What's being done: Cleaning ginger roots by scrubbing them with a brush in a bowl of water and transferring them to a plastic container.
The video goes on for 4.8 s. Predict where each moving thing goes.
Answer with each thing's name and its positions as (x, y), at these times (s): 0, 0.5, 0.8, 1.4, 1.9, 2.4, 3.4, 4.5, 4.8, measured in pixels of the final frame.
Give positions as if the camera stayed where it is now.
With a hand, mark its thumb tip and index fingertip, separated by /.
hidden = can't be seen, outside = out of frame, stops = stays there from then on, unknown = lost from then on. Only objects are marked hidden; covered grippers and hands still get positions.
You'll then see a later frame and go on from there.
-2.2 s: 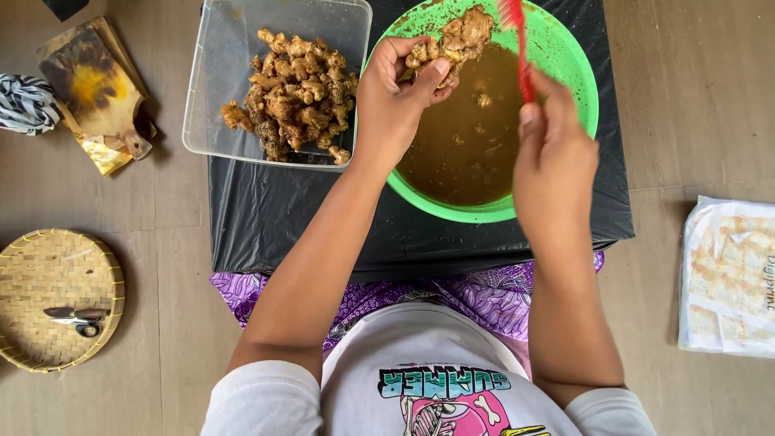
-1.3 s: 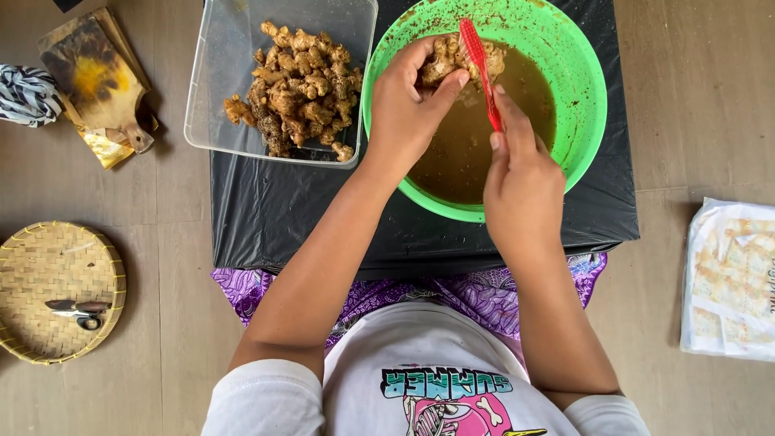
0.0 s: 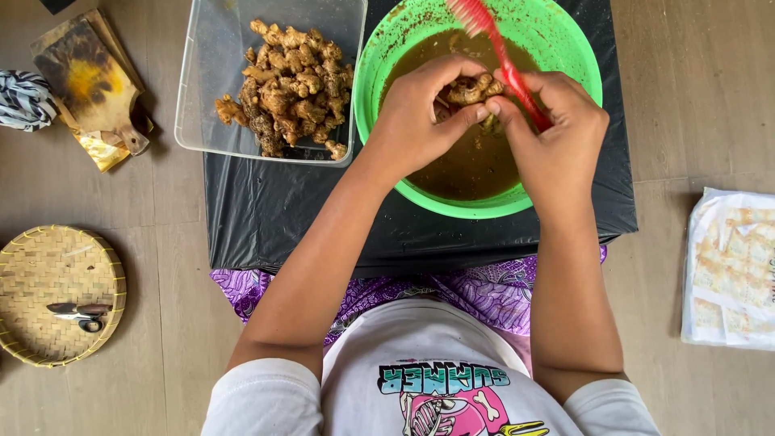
red toothbrush: (505, 61) (509, 49) (509, 43) (496, 47) (510, 50) (516, 51) (510, 53) (497, 55) (494, 35)
large knobby ginger root: (472, 93) (474, 101) (476, 102) (455, 136) (450, 136) (462, 131) (461, 108) (466, 88) (471, 85)
left hand: (486, 108)/(484, 77) (467, 95)/(474, 85) (466, 93)/(470, 91) (447, 112)/(436, 121) (420, 126)/(423, 108) (456, 109)/(435, 105) (454, 65)/(444, 89) (471, 93)/(464, 52) (462, 48)/(474, 46)
right hand: (493, 99)/(502, 79) (492, 94)/(488, 78) (488, 93)/(484, 73) (496, 79)/(483, 70) (505, 84)/(495, 75) (510, 79)/(500, 71) (504, 85)/(494, 74) (476, 97)/(482, 71) (490, 49)/(485, 63)

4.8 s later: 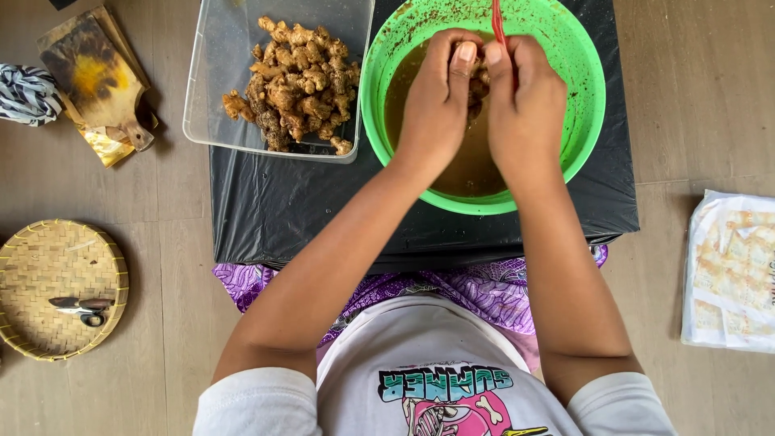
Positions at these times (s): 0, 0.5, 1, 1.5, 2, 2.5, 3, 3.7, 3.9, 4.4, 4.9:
red toothbrush: (500, 34) (453, 23) (442, 41) (465, 39) (476, 93) (468, 103) (463, 97) (531, 86) (536, 83) (478, 67) (525, 66)
large knobby ginger root: (477, 82) (462, 105) (443, 110) (438, 88) (438, 71) (443, 84) (448, 88) (464, 76) (455, 45) (444, 50) (448, 45)
left hand: (469, 46)/(481, 45) (436, 50)/(459, 47) (437, 50)/(454, 86) (425, 43)/(441, 52) (439, 72)/(433, 45) (431, 97)/(431, 75) (446, 100)/(435, 79) (460, 84)/(460, 55) (458, 47)/(431, 14) (455, 48)/(437, 52) (447, 41)/(430, 32)
right hand: (496, 47)/(491, 62) (455, 38)/(482, 78) (439, 50)/(474, 78) (468, 58)/(465, 81) (496, 137)/(485, 96) (488, 139)/(475, 109) (478, 146)/(472, 109) (551, 132)/(540, 92) (559, 145)/(547, 90) (491, 149)/(493, 78) (539, 142)/(541, 77)

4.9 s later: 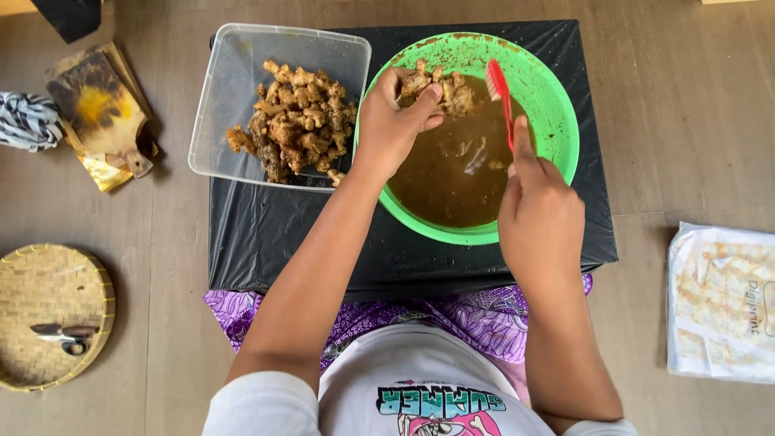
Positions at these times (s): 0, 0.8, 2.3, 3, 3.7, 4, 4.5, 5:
red toothbrush: (507, 111) (498, 104) (475, 111) (473, 115) (495, 89) (505, 108) (529, 99) (509, 109)
large knobby ginger root: (438, 91) (446, 104) (444, 98) (441, 92) (445, 89) (444, 141) (450, 105) (441, 97)
left hand: (437, 87)/(422, 79) (442, 120)/(442, 114) (461, 124)/(441, 88) (457, 114)/(437, 79) (453, 118)/(446, 73) (438, 159)/(438, 123) (441, 106)/(459, 80) (425, 91)/(456, 68)
right hand: (522, 178)/(522, 121) (509, 168)/(512, 113) (484, 177)/(488, 122) (483, 189)/(489, 130) (508, 163)/(510, 105) (521, 169)/(517, 122) (542, 170)/(542, 115) (524, 174)/(523, 122)

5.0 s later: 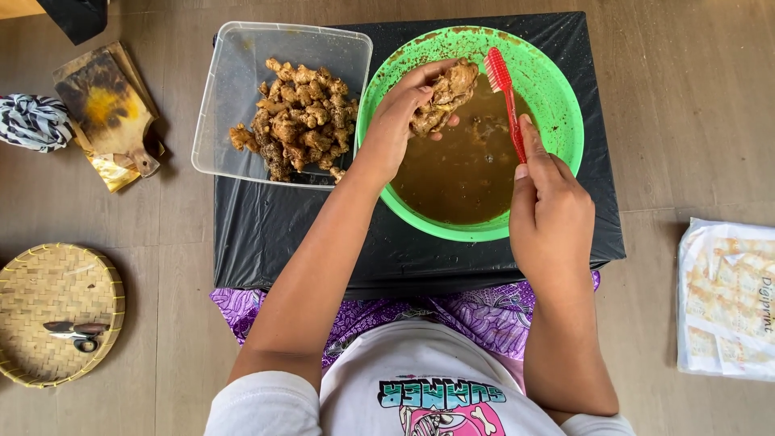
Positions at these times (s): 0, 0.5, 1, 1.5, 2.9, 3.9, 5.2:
red toothbrush: (511, 107) (511, 111) (515, 110) (499, 102) (492, 112) stops
left hand: (427, 90)/(458, 65) (468, 108)/(449, 67) (453, 95)/(447, 71) (453, 96)/(445, 68) (450, 97)/(449, 74) (460, 98)/(449, 81) (332, 47)/(318, 40)
right hand: (526, 172)/(525, 120) (528, 175)/(525, 125) (530, 173)/(529, 124) (512, 162)/(512, 116) (506, 165)/(505, 117) stops

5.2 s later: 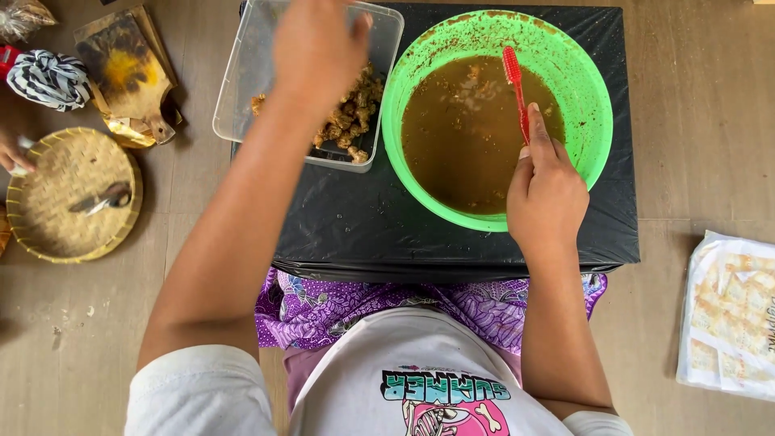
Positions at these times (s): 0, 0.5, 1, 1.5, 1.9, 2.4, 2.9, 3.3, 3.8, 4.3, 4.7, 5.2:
red toothbrush: (519, 98) (521, 97) (528, 92) (529, 90) (538, 86) (516, 83) (493, 99) (499, 88) (520, 74) (494, 92) (487, 85) (483, 95)
slender ginger root: hidden hidden (475, 150) (471, 126) (489, 73) (471, 76) (475, 69) (477, 75) (478, 70) (474, 70) (473, 66) (467, 56)
left hand: (363, 19)/(349, 11) (507, 148)/(502, 99) (470, 159)/(473, 126) (470, 127)/(464, 114) (482, 79)/(479, 81) (464, 74)/(474, 71) (463, 73)/(471, 71) (468, 78)/(476, 73) (464, 74)/(473, 75) (465, 78)/(472, 69) (465, 76)/(471, 68) (455, 67)/(462, 63)
right hand: (530, 154)/(534, 107) (530, 154)/(535, 107) (536, 152)/(539, 102) (534, 153)/(544, 104) (548, 155)/(555, 102) (534, 139)/(528, 91) (520, 158)/(507, 110) (526, 150)/(516, 96) (542, 141)/(536, 82) (517, 155)/(509, 99) (507, 146)/(503, 94) (507, 163)/(499, 106)

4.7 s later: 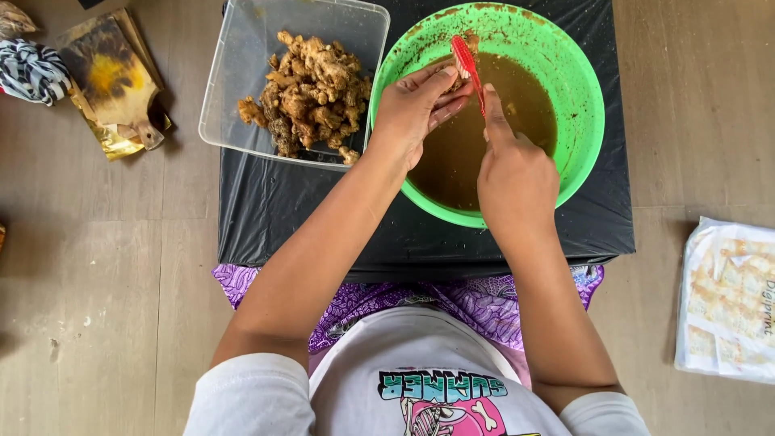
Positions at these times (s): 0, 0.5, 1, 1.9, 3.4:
red toothbrush: (476, 82) (472, 93) (475, 87) (489, 69) (514, 80)
slender ginger root: (461, 63) (455, 53) (461, 57) (458, 72) (471, 76)
left hand: (453, 74)/(460, 65) (443, 65)/(449, 60) (452, 70)/(457, 65) (455, 73)/(461, 67) (470, 87)/(470, 77)
right hand: (498, 143)/(492, 91) (499, 160)/(489, 103) (501, 156)/(492, 98) (505, 130)/(504, 75) (529, 136)/(527, 84)

